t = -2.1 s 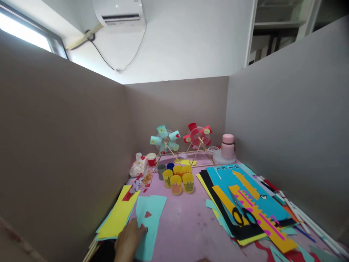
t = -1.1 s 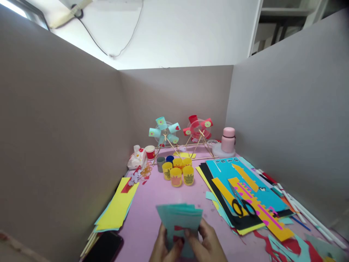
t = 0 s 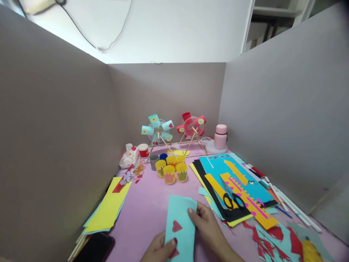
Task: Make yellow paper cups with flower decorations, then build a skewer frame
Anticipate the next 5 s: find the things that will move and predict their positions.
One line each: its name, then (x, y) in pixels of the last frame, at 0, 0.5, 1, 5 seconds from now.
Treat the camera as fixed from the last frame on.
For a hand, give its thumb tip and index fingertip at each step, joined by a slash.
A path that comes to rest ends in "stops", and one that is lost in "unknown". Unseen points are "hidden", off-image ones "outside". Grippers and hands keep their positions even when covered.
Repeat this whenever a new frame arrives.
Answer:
light blue paper stack with red hearts: (181, 231) (171, 225) (164, 232) (236, 170)
left hand: (177, 236)/(184, 230) (167, 234)/(168, 233) (154, 223)/(152, 218) unknown
right hand: (187, 207)/(185, 210) (188, 209)/(193, 216) (188, 215)/(188, 221) (205, 185)/(204, 174)

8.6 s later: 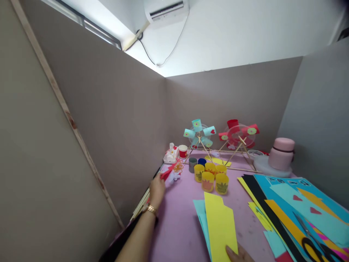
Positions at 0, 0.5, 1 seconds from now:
red paper strip: (168, 172) (171, 190) (171, 190)
bundle of wooden skewers: (142, 204) (149, 192) (151, 191)
left hand: (167, 180)/(164, 177) (157, 197)/(153, 195) (157, 196)/(153, 195)

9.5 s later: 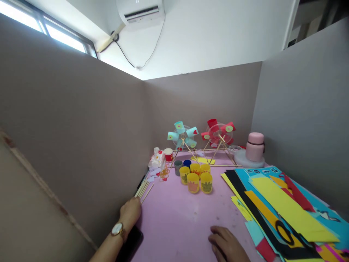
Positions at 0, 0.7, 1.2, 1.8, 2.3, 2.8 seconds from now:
single wooden skewer: hidden (207, 225) (223, 248) (220, 243) (221, 245) (225, 243)
single wooden skewer: hidden hidden hidden hidden (174, 225) (197, 233)
bundle of wooden skewers: (136, 199) (133, 208) stops
left hand: (144, 206)/(140, 205) (201, 236)/(198, 241) unknown
right hand: (216, 245)/(208, 241) (217, 235)/(211, 240) (218, 234)/(217, 235) (217, 240)/(215, 234) (220, 232)/(212, 229) (220, 226)/(215, 218)

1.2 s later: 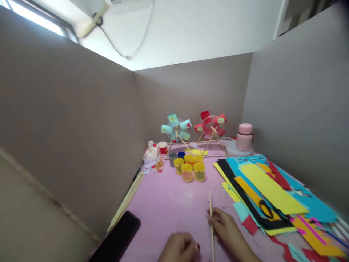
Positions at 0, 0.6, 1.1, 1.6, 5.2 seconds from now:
single wooden skewer: hidden hidden (167, 211) (189, 217) hidden
bundle of wooden skewers: (127, 200) (127, 200) (127, 200) (127, 200) (202, 226)
right hand: (207, 216)/(207, 218) (207, 222)/(205, 217) (209, 214)/(203, 212) (210, 210)/(205, 203) (198, 220)/(197, 224)

